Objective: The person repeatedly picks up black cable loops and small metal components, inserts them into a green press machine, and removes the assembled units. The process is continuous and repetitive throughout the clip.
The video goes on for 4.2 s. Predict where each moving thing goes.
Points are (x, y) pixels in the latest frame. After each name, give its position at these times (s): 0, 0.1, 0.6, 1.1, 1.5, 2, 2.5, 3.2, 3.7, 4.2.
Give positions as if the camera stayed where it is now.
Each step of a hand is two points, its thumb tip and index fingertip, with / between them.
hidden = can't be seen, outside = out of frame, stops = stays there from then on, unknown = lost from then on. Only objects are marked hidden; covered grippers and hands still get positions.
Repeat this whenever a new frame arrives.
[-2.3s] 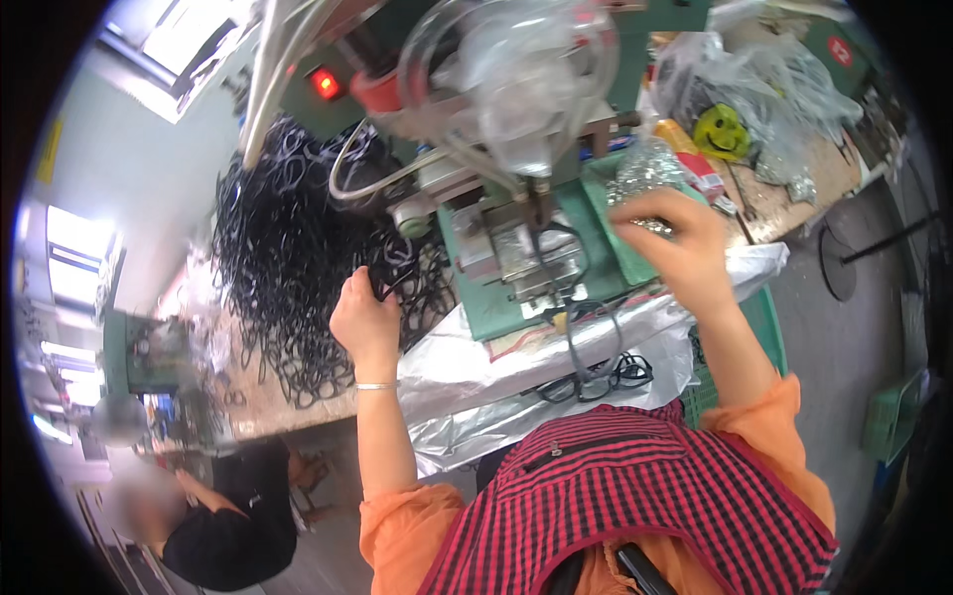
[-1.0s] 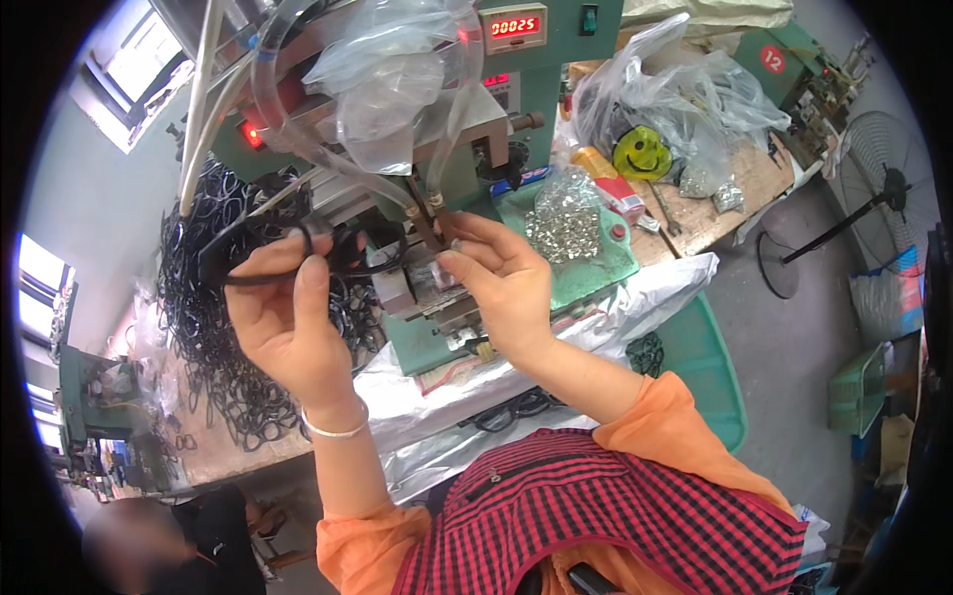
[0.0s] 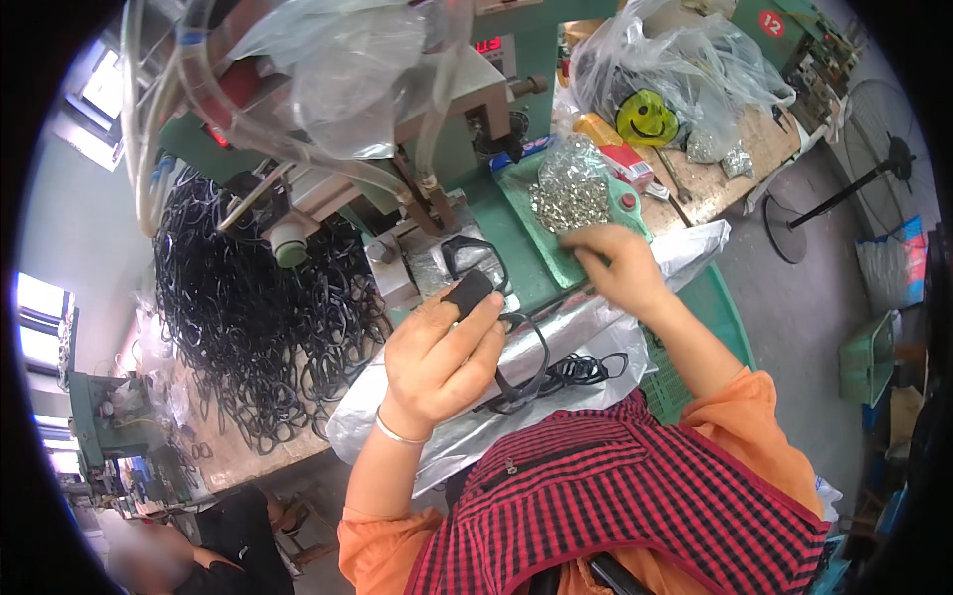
black eyeglass frame: hidden hidden hidden hidden hidden (334, 341) (288, 335) (501, 317) stops
left hand: (493, 333)/(496, 329) (495, 333)/(498, 329) (500, 335)/(508, 325) (303, 353)/(296, 349) (348, 339)/(320, 333) (323, 336)/(323, 332) (254, 349)/(250, 331) (507, 328)/(492, 322) (499, 379)/(484, 362) (300, 318)/(289, 323)
right hand: (584, 250)/(570, 240) (597, 207)/(588, 193) (584, 234)/(583, 230) (580, 211)/(574, 201) (626, 237)/(625, 225) (470, 220)/(470, 176) (460, 235)/(461, 173) (600, 235)/(597, 222) (578, 237)/(584, 230) (575, 217)/(572, 209)

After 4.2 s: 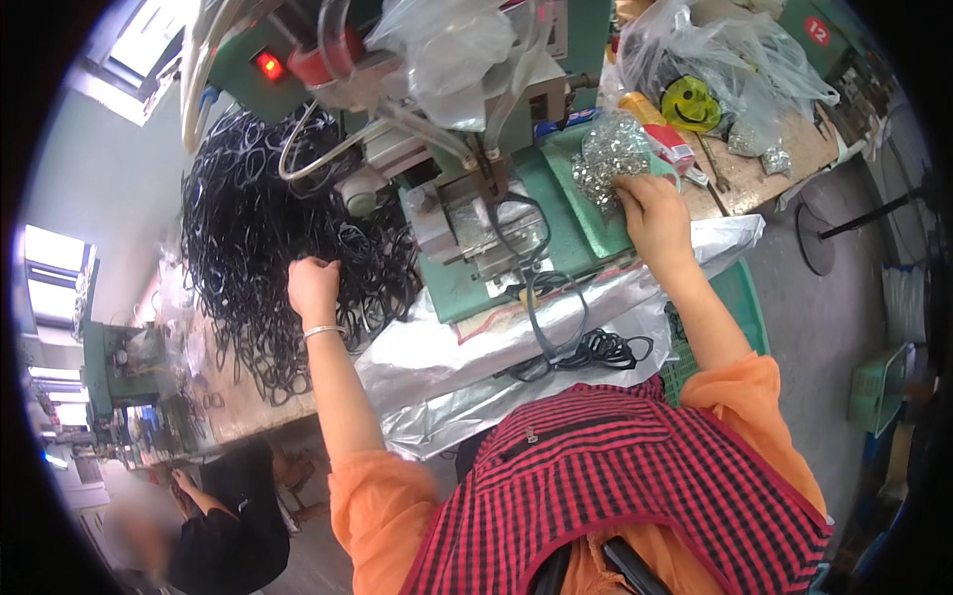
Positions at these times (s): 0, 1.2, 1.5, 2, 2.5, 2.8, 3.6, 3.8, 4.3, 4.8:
black eyeglass frame: (328, 262) (313, 273) (332, 288) (330, 179) (330, 185) (343, 201) (546, 271) stops
left hand: (333, 264)/(320, 268) (288, 302)/(266, 271) (304, 317)/(278, 279) (321, 203)/(304, 181) (320, 213)/(298, 198) (324, 231)/(313, 207) (530, 293)/(542, 280) (526, 299)/(542, 283) (276, 348)/(260, 335) (362, 272)/(355, 285)
right hand: (623, 193)/(621, 185) (517, 188)/(529, 148) (503, 201)/(515, 155) (558, 181)/(558, 163) (503, 203)/(519, 134) (507, 220)/(513, 142) (647, 209)/(645, 200) (628, 222)/(627, 216) (651, 196)/(648, 185) (679, 224)/(679, 214)

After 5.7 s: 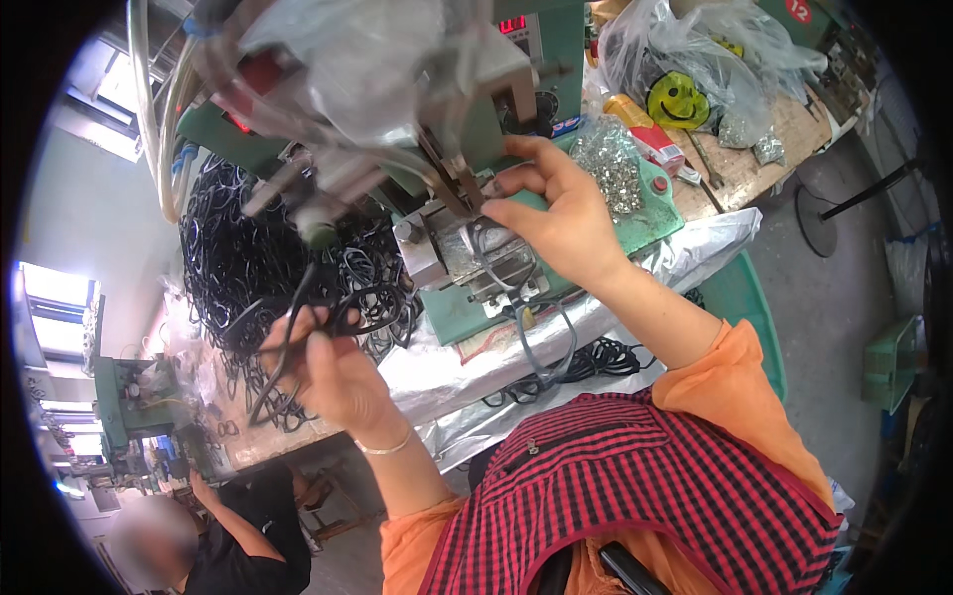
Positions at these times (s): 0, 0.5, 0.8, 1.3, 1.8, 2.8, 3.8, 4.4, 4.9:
black eyeglass frame: (313, 315) (305, 220) (507, 311) (524, 298) (532, 337) stops
black eyeglass frame: (286, 350) (303, 286) (458, 393) (486, 356) (513, 300) hidden hidden hidden hidden
black eyeglass frame: hidden hidden hidden hidden hidden (379, 322) (320, 341) (450, 280) (526, 294)
left hand: (313, 335)/(286, 324) (336, 262)/(303, 252) (486, 376)/(489, 334) (509, 327)/(520, 308) (344, 349)/(331, 339) (352, 384)/(428, 349) (322, 356)/(290, 337) (456, 331)/(452, 333) (513, 312)/(522, 307)
right hand: (491, 208)/(497, 148) (479, 219)/(484, 157) (512, 239)/(490, 164) (633, 212)/(627, 200) (627, 220)/(631, 218) (615, 193)/(618, 189) (478, 225)/(484, 179) (604, 213)/(586, 188) (630, 212)/(624, 203)

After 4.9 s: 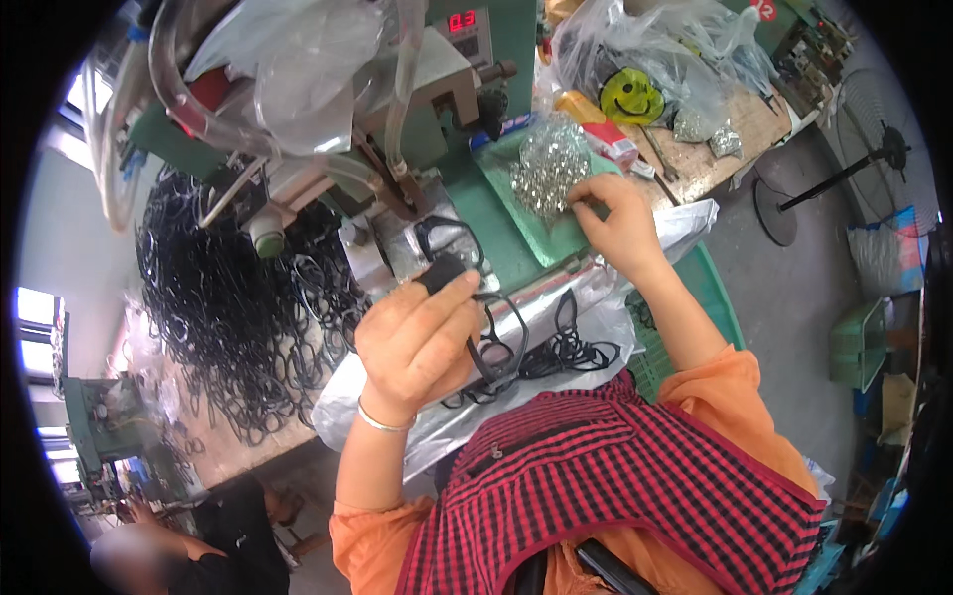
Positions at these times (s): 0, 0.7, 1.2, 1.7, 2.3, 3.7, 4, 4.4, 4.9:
black eyeglass frame: hidden hidden (246, 293) (266, 296) (240, 255) (255, 239) (422, 284) (473, 300) (472, 298)
left hand: (463, 313)/(471, 308) (314, 398)/(306, 395) (253, 299)/(258, 296) (280, 296)/(281, 289) (249, 275)/(224, 265) (242, 254)/(235, 240) (427, 328)/(421, 330) (464, 316)/(474, 305) (390, 357)/(390, 348)
right hand: (582, 207)/(575, 198) (573, 179)/(567, 164) (654, 216)/(657, 207) (456, 206)/(455, 173) (427, 227)/(432, 154) (422, 225)/(420, 215) (541, 220)/(522, 199) (586, 194)/(580, 188) (583, 205)/(585, 197)

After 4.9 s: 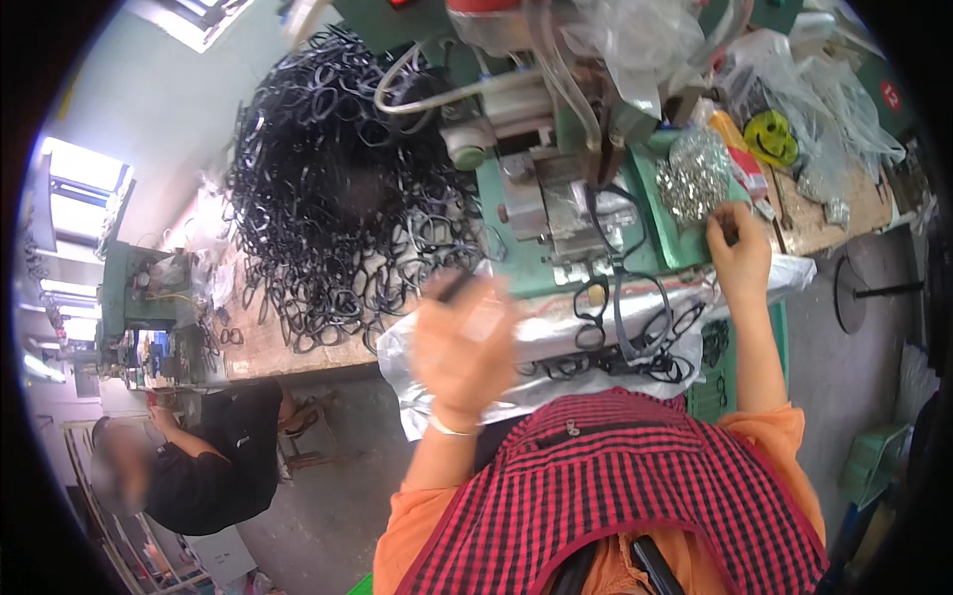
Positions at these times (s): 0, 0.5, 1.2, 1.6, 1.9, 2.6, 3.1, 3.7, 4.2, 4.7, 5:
black eyeglass frame: hidden (350, 240) (375, 196) (401, 236) (404, 135) (613, 269) (616, 274) (616, 274) (616, 274) hidden hidden
black eyeglass frame: hidden hidden hidden hidden hidden hidden hidden (393, 216) (411, 249) (384, 149) (583, 257)
left hand: (510, 303)/(518, 294) (361, 248)/(354, 233) (378, 198)/(378, 192) (399, 239)/(398, 234) (393, 156)/(381, 135) (602, 279)/(616, 276) (454, 259)/(460, 240) (384, 222)/(376, 214) (418, 236)/(414, 228) (401, 171)/(371, 153) (590, 280)/(605, 273)
right hand: (711, 221)/(714, 214) (704, 208)/(703, 199) (651, 198)/(654, 150) (607, 177)/(621, 128) (597, 187)/(611, 123) (694, 224)/(699, 220) (699, 209)/(699, 201) (744, 249)/(746, 240) (601, 184)/(618, 139) (595, 184)/(606, 129) (671, 189)/(668, 167)

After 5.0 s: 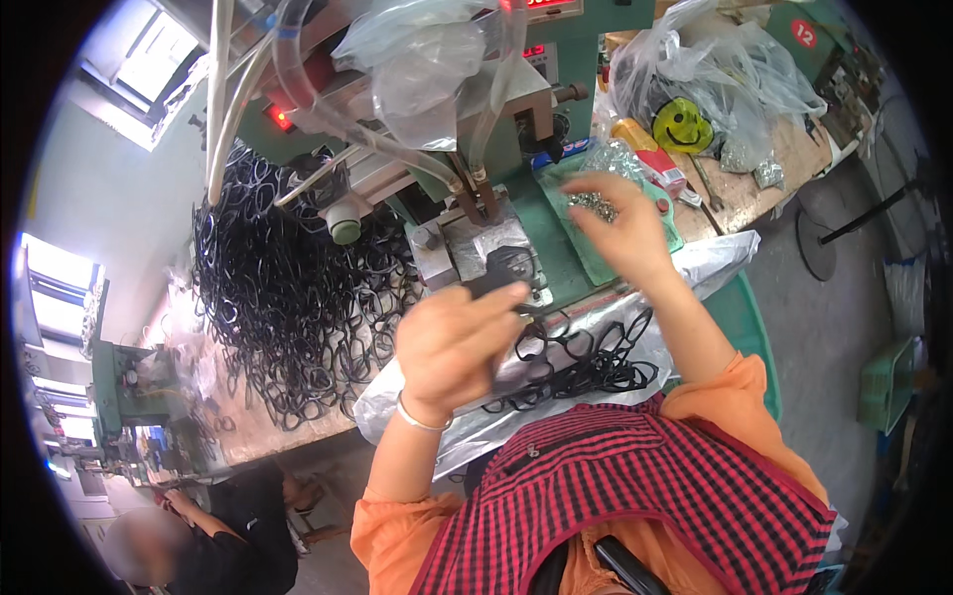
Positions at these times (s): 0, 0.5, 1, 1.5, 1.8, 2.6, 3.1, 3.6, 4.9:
black eyeglass frame: (509, 297) (524, 305) (544, 303) (544, 303) (544, 303) hidden hidden hidden hidden
black eyeglass frame: hidden hidden hidden hidden hidden (313, 304) (318, 234) (529, 306) (553, 300)
left hand: (507, 320)/(511, 312) (533, 318)/(534, 315) (358, 349)/(366, 338) (343, 316)/(350, 309) (350, 349)/(365, 336) (315, 322)/(315, 309) (296, 248)/(287, 234) (529, 319)/(529, 318) (328, 309)/(332, 314)
right hand: (581, 214)/(574, 193) (621, 235)/(624, 230) (624, 209)/(619, 198) (637, 220)/(638, 211) (620, 233)/(617, 220) (487, 236)/(494, 182) (491, 234)/(502, 175) (617, 237)/(606, 223) (627, 215)/(623, 207)

